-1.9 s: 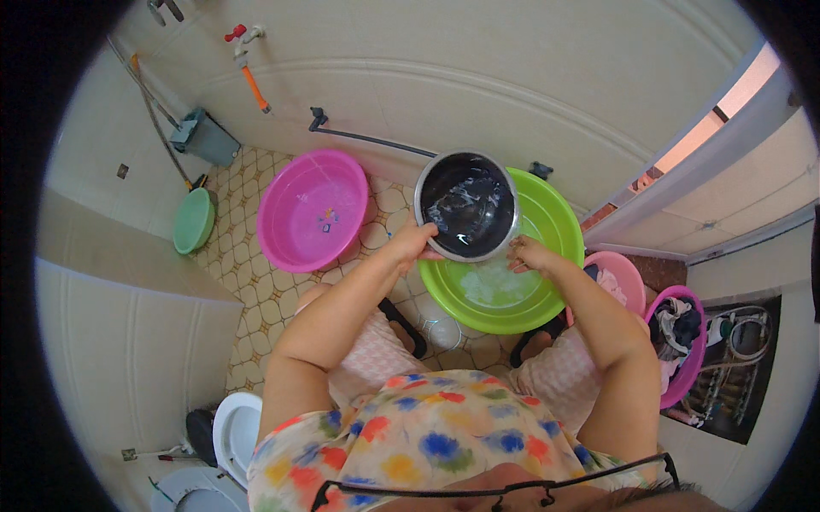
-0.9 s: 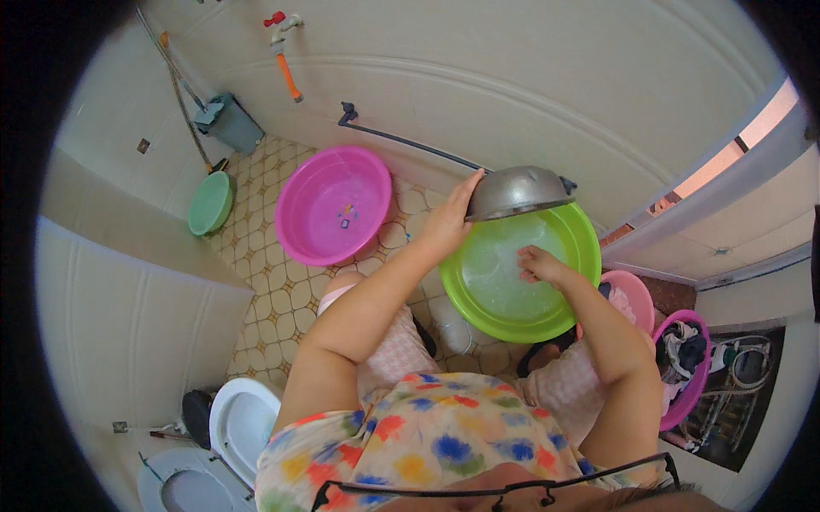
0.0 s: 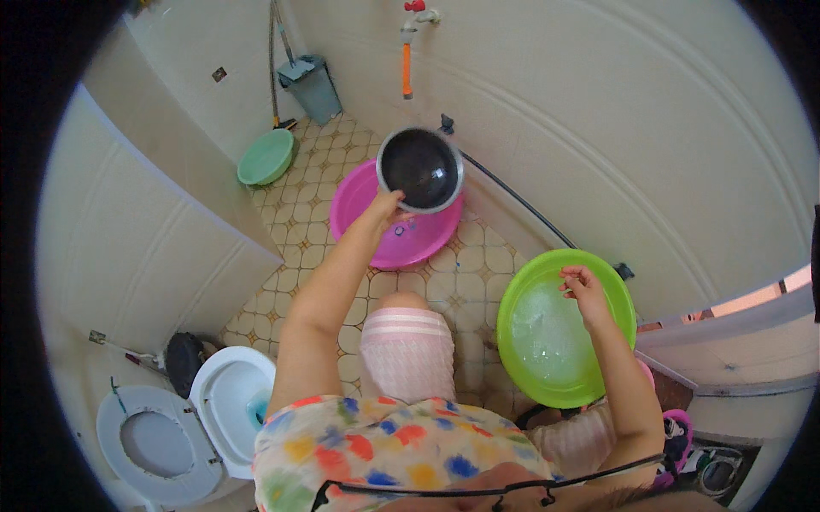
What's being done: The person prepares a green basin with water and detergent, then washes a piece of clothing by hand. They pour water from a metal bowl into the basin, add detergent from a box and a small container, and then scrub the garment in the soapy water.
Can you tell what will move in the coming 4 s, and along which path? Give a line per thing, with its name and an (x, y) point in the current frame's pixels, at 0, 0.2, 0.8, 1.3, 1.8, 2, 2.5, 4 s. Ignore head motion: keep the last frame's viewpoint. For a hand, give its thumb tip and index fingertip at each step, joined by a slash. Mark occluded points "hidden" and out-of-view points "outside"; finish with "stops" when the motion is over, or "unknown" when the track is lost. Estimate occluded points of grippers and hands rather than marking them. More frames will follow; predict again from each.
metal bowl: (420, 170) (385, 207) (387, 212) (421, 221) (424, 189) (449, 180) (541, 242) (592, 264)
left hand: (406, 195)/(401, 186) (373, 223)/(356, 214) (386, 233)/(365, 222) (417, 239)/(419, 239) (415, 215)/(420, 216) (431, 209)/(436, 210) (508, 267)/(513, 269) (537, 275)/(553, 236)
right hand: (569, 278)/(566, 272) (562, 259)/(559, 255) (564, 252)/(560, 249) (575, 269)/(572, 267) (589, 308)/(586, 306) (601, 310)/(597, 306) (593, 319)/(588, 314) (593, 328)/(589, 324)

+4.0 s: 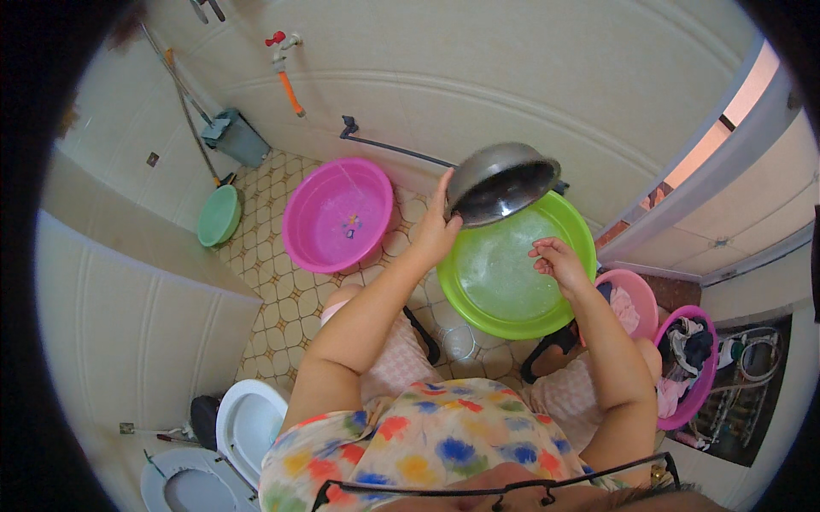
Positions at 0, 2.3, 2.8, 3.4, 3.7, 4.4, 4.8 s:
metal bowl: (502, 184) (366, 209) (354, 168) (462, 173) (474, 195) (517, 194) (474, 167)
left hand: (455, 216)/(450, 174) (367, 225)/(370, 225) (347, 197)/(354, 196) (438, 208)/(447, 207) (449, 224)/(450, 210) (469, 219)/(476, 175) (446, 204)/(443, 184)
right hand: (541, 248)/(537, 245) (477, 192)/(474, 191) (531, 215)/(525, 214) (541, 233)/(535, 231) (542, 239)/(538, 236) (552, 247)/(547, 243) (548, 243)/(544, 239)

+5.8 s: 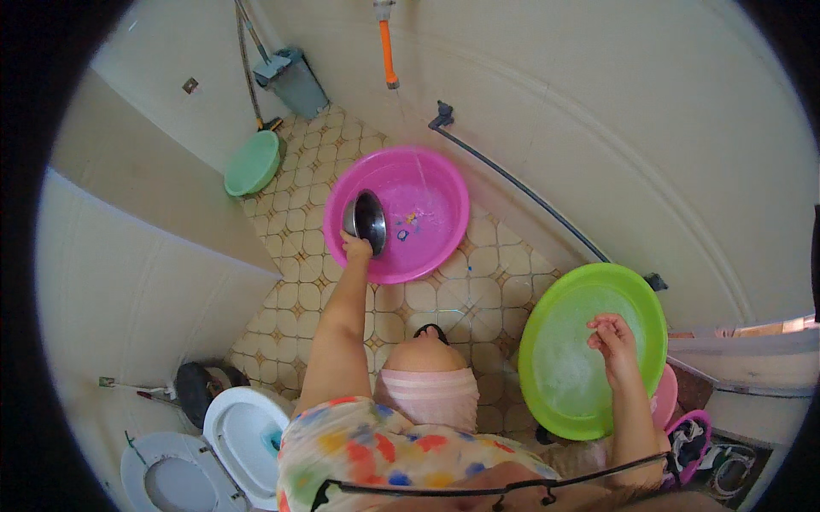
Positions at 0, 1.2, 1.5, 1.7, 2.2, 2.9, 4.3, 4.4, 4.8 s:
metal bowl: (365, 223) (418, 200) (473, 196) (539, 224) (591, 284) (580, 218) (400, 202) (405, 204) (403, 214)
left hand: (365, 241)/(339, 231) (409, 228)/(416, 228) (443, 228)/(450, 230) (491, 250)/(496, 249) (540, 294)/(541, 256) (521, 243)/(517, 213) (397, 217)/(376, 213) (400, 219)/(385, 217) (398, 230)/(396, 228)
right hand: (602, 326)/(599, 319) (634, 324)/(630, 322) (648, 332)/(643, 328) (653, 336)/(647, 331) (655, 341)/(650, 337) (635, 345)/(631, 338) (621, 326)/(621, 321) (623, 326)/(622, 321) (629, 335)/(627, 332)

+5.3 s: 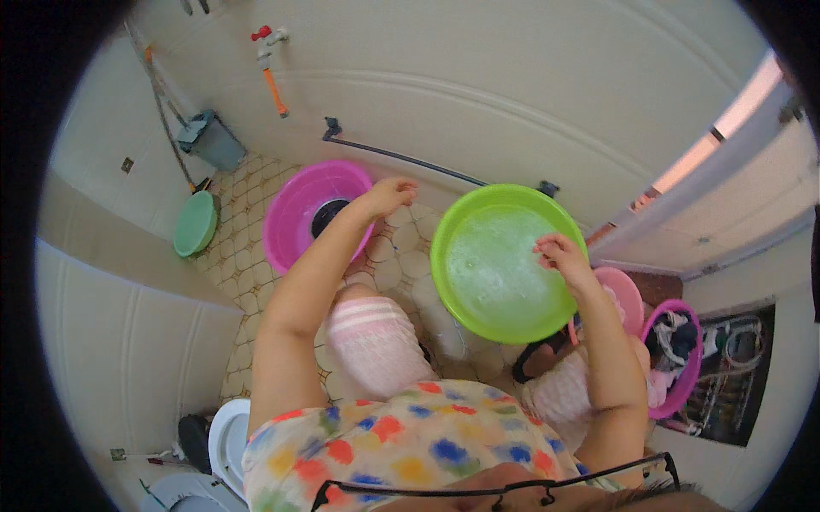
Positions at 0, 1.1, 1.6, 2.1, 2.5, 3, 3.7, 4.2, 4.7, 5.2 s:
dark navy garment: (591, 296) (591, 296) (591, 296) (591, 296) (591, 296) (591, 296) (577, 301) (644, 293) (607, 327) (616, 319)
left hand: (414, 199)/(418, 188) (457, 277)/(468, 268) (452, 272)/(468, 265) (463, 274)/(482, 266) (489, 284)/(498, 270) (528, 291)/(536, 278) (527, 292)/(537, 278) (541, 306)/(550, 292) unknown
right hand: (546, 247)/(542, 243) (498, 264)/(499, 256) (516, 273)/(515, 260) (517, 280)/(512, 265) (541, 290)/(539, 270) (617, 311)/(620, 302) (575, 306)/(588, 298) (651, 291)/(653, 295) (616, 321)/(618, 307) (589, 330)/(587, 323)

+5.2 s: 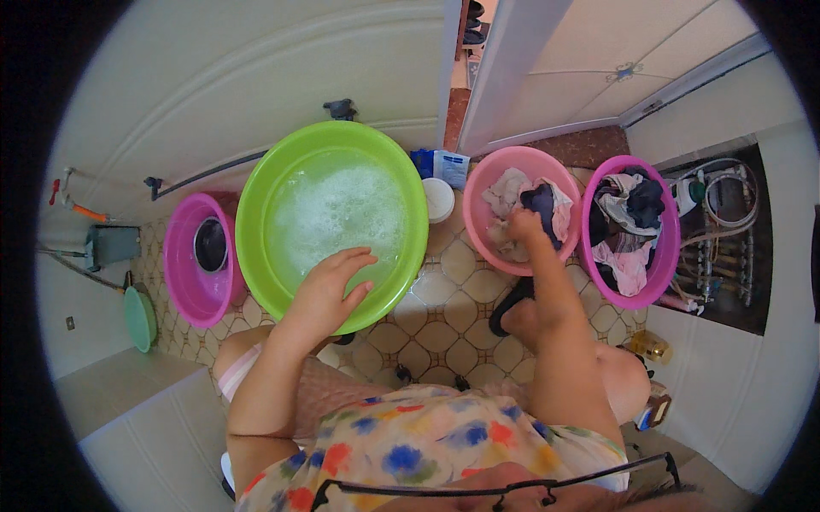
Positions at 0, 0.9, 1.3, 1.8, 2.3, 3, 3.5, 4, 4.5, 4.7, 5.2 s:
off-white garment: (507, 239) (510, 240) (492, 229) (520, 240) (290, 327) (247, 416) (237, 378) (259, 295) (232, 267) (290, 252) (348, 236)
left hand: (366, 286)/(372, 262) (357, 287)/(361, 260) (347, 291)/(350, 264) (356, 270)/(361, 243) (324, 221)/(319, 179) (299, 264)/(288, 211) (269, 231)/(270, 210) (282, 243)/(269, 204) (233, 195)/(248, 182) (280, 195)/(276, 181) (328, 203)/(323, 186)
right hand: (514, 227)/(509, 219) (507, 217)/(504, 204) (486, 213)/(494, 203) (544, 200)/(546, 184) (517, 132)/(491, 113) (298, 255)/(286, 218) (336, 254)/(333, 223) (322, 187)/(334, 186) (306, 204)/(314, 231) (329, 192)/(334, 185) (363, 193)/(362, 174)

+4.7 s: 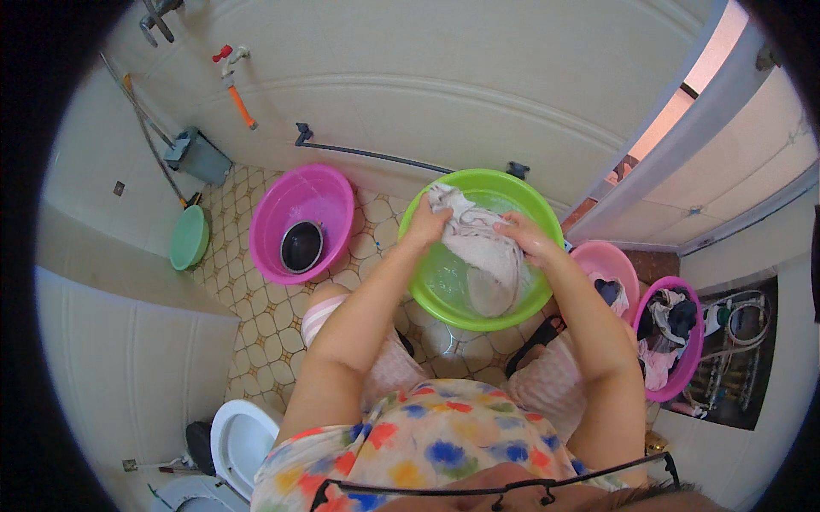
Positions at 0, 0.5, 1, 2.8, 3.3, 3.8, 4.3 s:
off-white garment: (483, 248) (490, 264) (477, 269) (479, 266) (466, 272) (484, 261) (484, 265)
left hand: (454, 208)/(447, 196) (465, 234)/(463, 220) (461, 214)/(478, 223) (463, 247)/(457, 235) (463, 214)/(476, 222) (484, 213)/(498, 217) (480, 210)/(494, 218)
right hand: (496, 224)/(494, 222) (494, 239)/(497, 225) (458, 248)/(463, 246) (498, 244)/(501, 233) (460, 239)/(467, 238) (476, 213)/(481, 216) (479, 215)/(484, 214)

